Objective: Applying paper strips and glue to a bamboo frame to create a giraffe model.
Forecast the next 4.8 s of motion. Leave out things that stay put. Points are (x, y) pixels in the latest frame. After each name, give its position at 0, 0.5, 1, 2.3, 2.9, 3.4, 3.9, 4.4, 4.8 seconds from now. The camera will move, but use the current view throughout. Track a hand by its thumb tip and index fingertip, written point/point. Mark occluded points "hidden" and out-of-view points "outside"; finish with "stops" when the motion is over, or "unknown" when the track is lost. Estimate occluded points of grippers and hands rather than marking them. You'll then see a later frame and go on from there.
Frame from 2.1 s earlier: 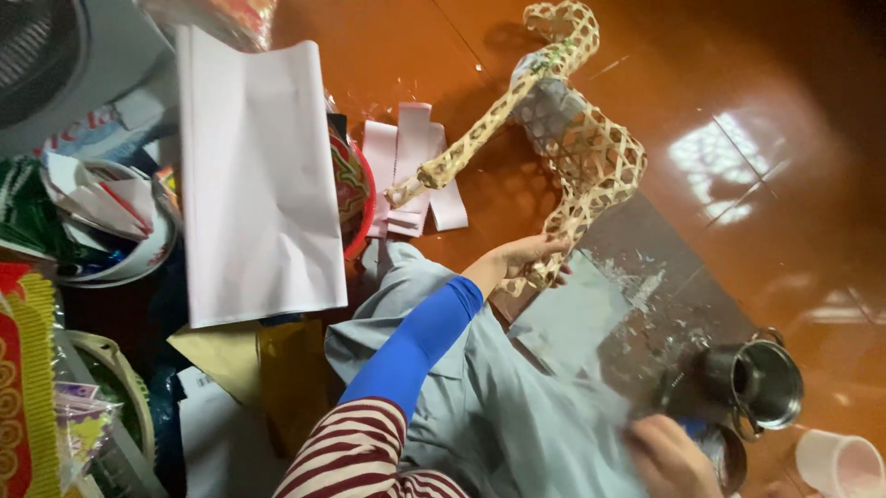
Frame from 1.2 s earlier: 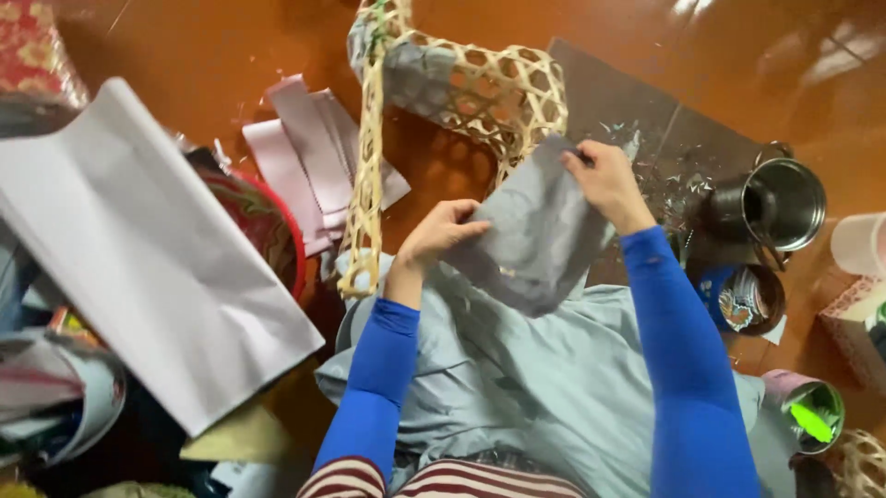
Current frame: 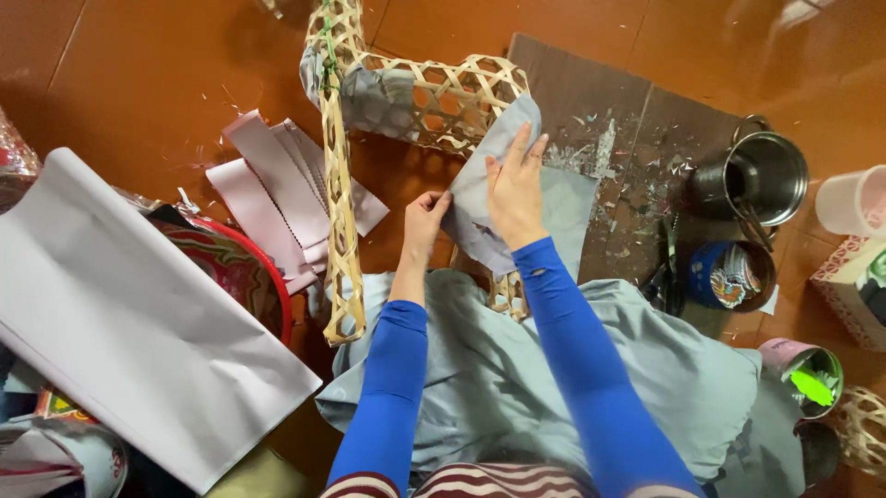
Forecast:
woven bamboo giraffe frame: (424, 101) (424, 107) (427, 117) (458, 125) (442, 123) (436, 118) (430, 111) (412, 90) (419, 84)
grey paper sheet: (487, 187) (505, 169) (508, 171) (531, 189) (525, 189) (515, 171) (506, 178) (481, 149) (460, 94)
left hand: (448, 194)/(453, 199) (488, 185)/(471, 154) (525, 190)/(489, 158) (516, 190)/(513, 178) (509, 189)/(511, 187) (502, 192)/(515, 203) (477, 198)/(522, 209) (496, 194)/(509, 199) (462, 178)/(476, 170)
right hand: (490, 158)/(533, 125) (494, 153)/(547, 132) (539, 200)/(514, 191) (551, 212)/(550, 214) (557, 216)/(547, 216) (518, 187)/(523, 189) (542, 166)/(538, 152) (475, 158)/(499, 91) (528, 195)/(566, 154)

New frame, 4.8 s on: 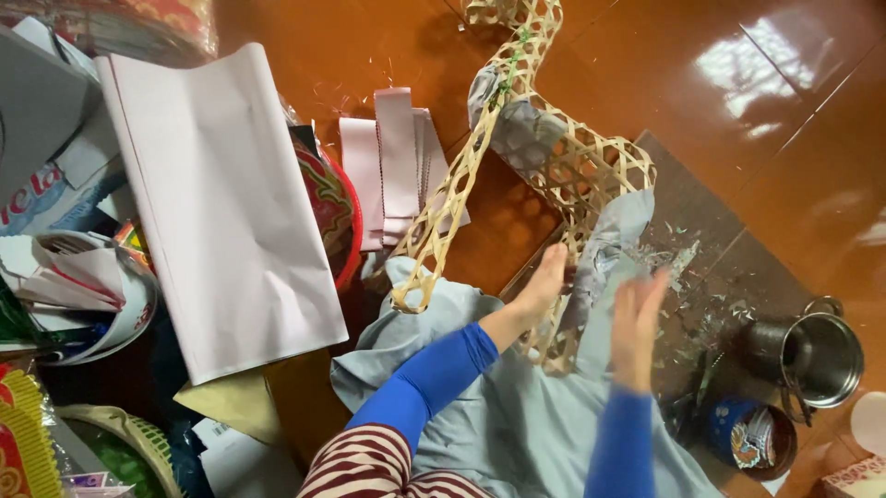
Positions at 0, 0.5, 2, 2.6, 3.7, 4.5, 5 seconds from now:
woven bamboo giraffe frame: (563, 159) (579, 88) (558, 49) stops
grey paper sheet: (598, 325) (598, 325) (656, 320) (642, 321) (611, 290) (600, 296) (592, 293)
bunch of thin glue brushes: (793, 391) (793, 391) (793, 391) (793, 391) (793, 391) (793, 391) (781, 358)
left hand: (559, 247)/(570, 246) (516, 230)/(523, 232) (556, 319)/(551, 308) (559, 323)/(563, 305) (559, 270)/(564, 266) (549, 294)/(588, 270) (539, 282)/(554, 250)
right hand: (624, 284)/(665, 267) (577, 273)/(574, 251) (649, 364)/(638, 353) (686, 346)/(644, 319) (588, 349)/(582, 339) (706, 327)/(739, 311) (769, 372)/(783, 369)

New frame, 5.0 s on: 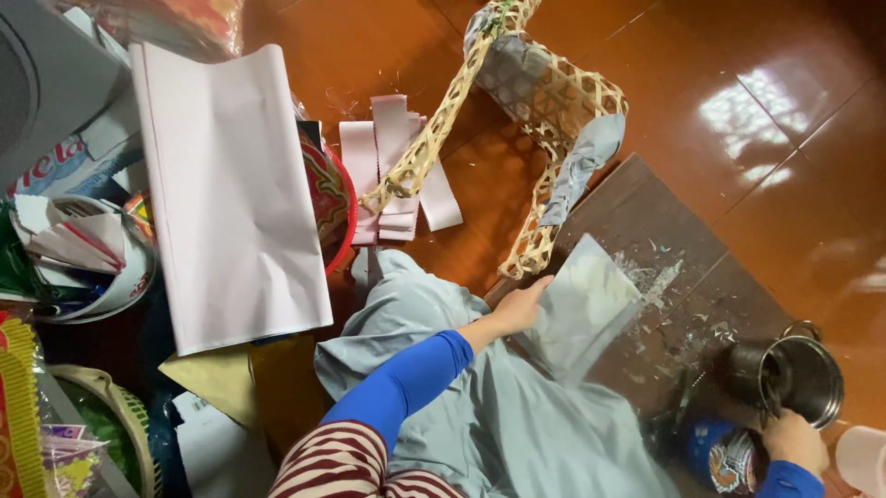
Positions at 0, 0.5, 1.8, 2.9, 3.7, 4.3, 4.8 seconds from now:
grey paper sheet: (581, 307) (581, 305) (589, 291) (585, 294) (583, 293) (592, 282) (591, 286)
bunch of thin glue brushes: (773, 397) (791, 402) (788, 434) (781, 425) (778, 422) (799, 429) (699, 368)
left hand: (535, 305)/(551, 275) (542, 306)/(550, 278) (548, 293)/(551, 281) (546, 303)/(554, 289) (546, 302)/(548, 288) (560, 297)/(567, 284) (556, 304)/(556, 303)
right hand: (763, 413)/(776, 411) (783, 408)/(794, 409) (759, 458)/(758, 453) (753, 449)/(750, 443) (750, 445)/(746, 440) (770, 455)/(768, 453) (638, 426)/(645, 392)

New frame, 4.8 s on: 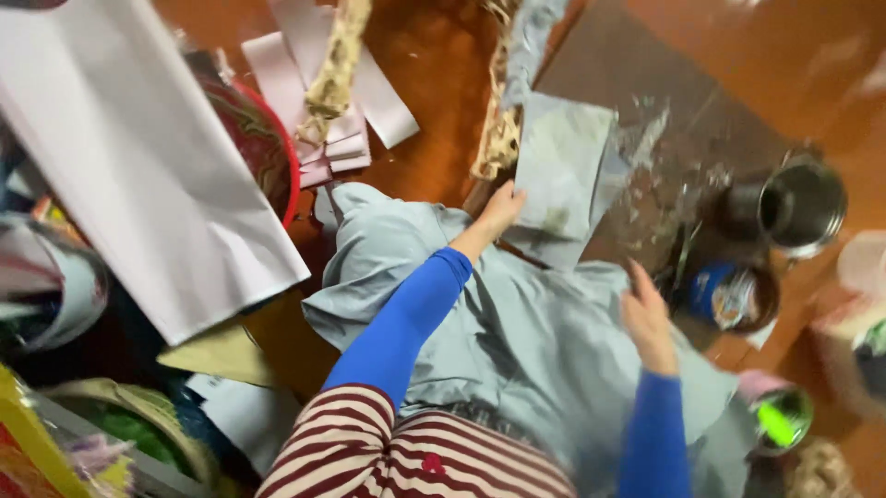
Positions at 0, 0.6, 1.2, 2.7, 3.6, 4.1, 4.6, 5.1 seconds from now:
woven bamboo giraffe frame: (501, 69) (501, 69) (501, 69) (501, 69) (501, 69) (501, 69) (501, 69) outside
grey paper sheet: (561, 166) (560, 172) (546, 163) (549, 158) (556, 147) (632, 134) (670, 212) (648, 238)
bunch of thin glue brushes: (693, 231) (567, 183) (560, 182) hidden (764, 253) stops
left hand: (528, 195)/(528, 194) (521, 205)/(525, 211) (512, 186)/(507, 197) (515, 186)/(513, 196) (534, 183)/(534, 192) (546, 189)/(546, 192) (333, 61)/(308, 29) outside
right hand: (625, 297)/(628, 263) (542, 272)/(557, 235) (560, 229)/(572, 199) (630, 209)/(626, 214) (587, 219)/(603, 193) (694, 174)/(699, 159) (738, 275)/(732, 264) (694, 279)/(699, 275)

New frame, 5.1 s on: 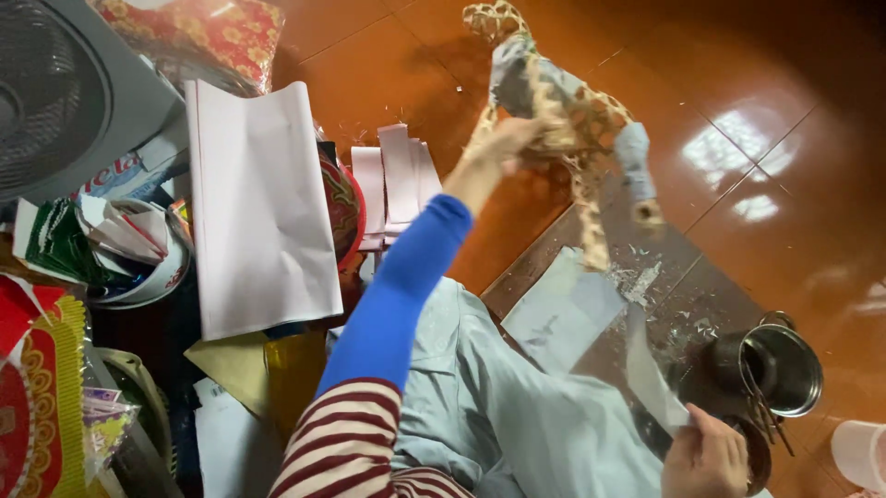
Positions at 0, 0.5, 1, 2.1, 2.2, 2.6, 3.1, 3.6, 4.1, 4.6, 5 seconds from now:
woven bamboo giraffe frame: (574, 111) (582, 161) (575, 199) (575, 199) (575, 199) (575, 199) (570, 192) (574, 193) (581, 197) (577, 191) (579, 176)
grey paper sheet: (648, 371) (614, 342) (584, 316) (521, 256) (520, 259) (519, 254) (520, 231) (528, 237) (542, 239) (518, 218) (525, 207)
left hand: (554, 118)/(560, 125) (607, 317)/(608, 303) (556, 277)/(565, 293) (513, 243)/(502, 220) (538, 232)/(535, 217) (548, 222)/(550, 200) (543, 230)/(521, 205) (536, 226)/(505, 207) (539, 235)/(539, 228) (550, 292)/(562, 290) (534, 256)/(530, 241)
right hand: (690, 417)/(694, 414) (651, 446)/(635, 429) (567, 260)/(578, 264) (529, 202)/(544, 206) (530, 202)/(542, 205) (539, 260)/(557, 236) (528, 248)/(528, 245) (592, 290)/(579, 298) (579, 256)/(557, 250) (517, 258)/(517, 227) (537, 263)/(548, 238)

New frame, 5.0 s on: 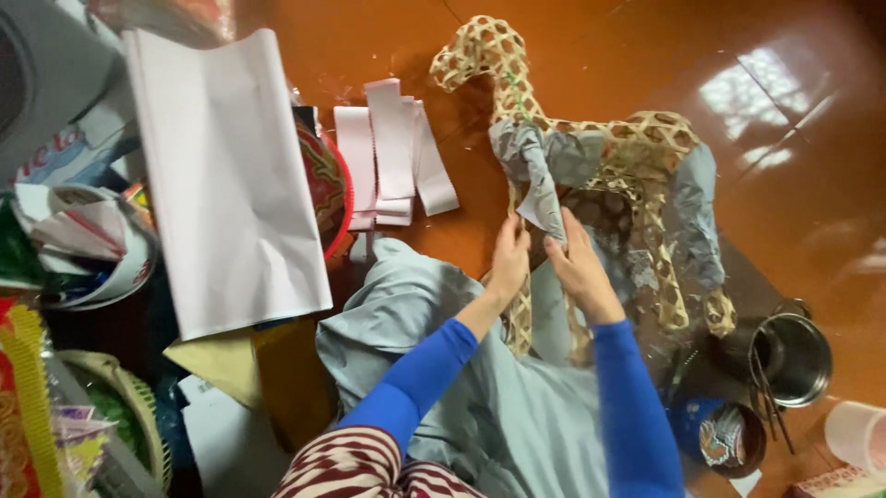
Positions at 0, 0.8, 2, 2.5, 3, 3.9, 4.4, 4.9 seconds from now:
woven bamboo giraffe frame: (602, 155) (600, 165) outside (533, 74) stops
grey paper sheet: (540, 194) (534, 187) (573, 143) (573, 143) (573, 143) hidden hidden hidden
grey paper sheet: hidden hidden (564, 282) (564, 282) (571, 270) (659, 278) (613, 277) (593, 281)
small grey paper scrap: hidden hidden hidden hidden hidden (545, 371) (568, 359) (632, 361)
left hand: (537, 234)/(533, 215) (538, 181)/(550, 193) (554, 220)/(560, 179) (507, 256)/(516, 266) (525, 276)/(521, 261) (543, 308)/(542, 293) (542, 297)/(539, 285) (524, 312)/(525, 301)
right hand: (542, 246)/(556, 218) (561, 266)/(542, 255) (547, 332)/(546, 326) (528, 293)/(555, 274) (548, 304)/(550, 293) (595, 319)/(596, 309) (559, 362)/(565, 353) (612, 365)/(623, 358)

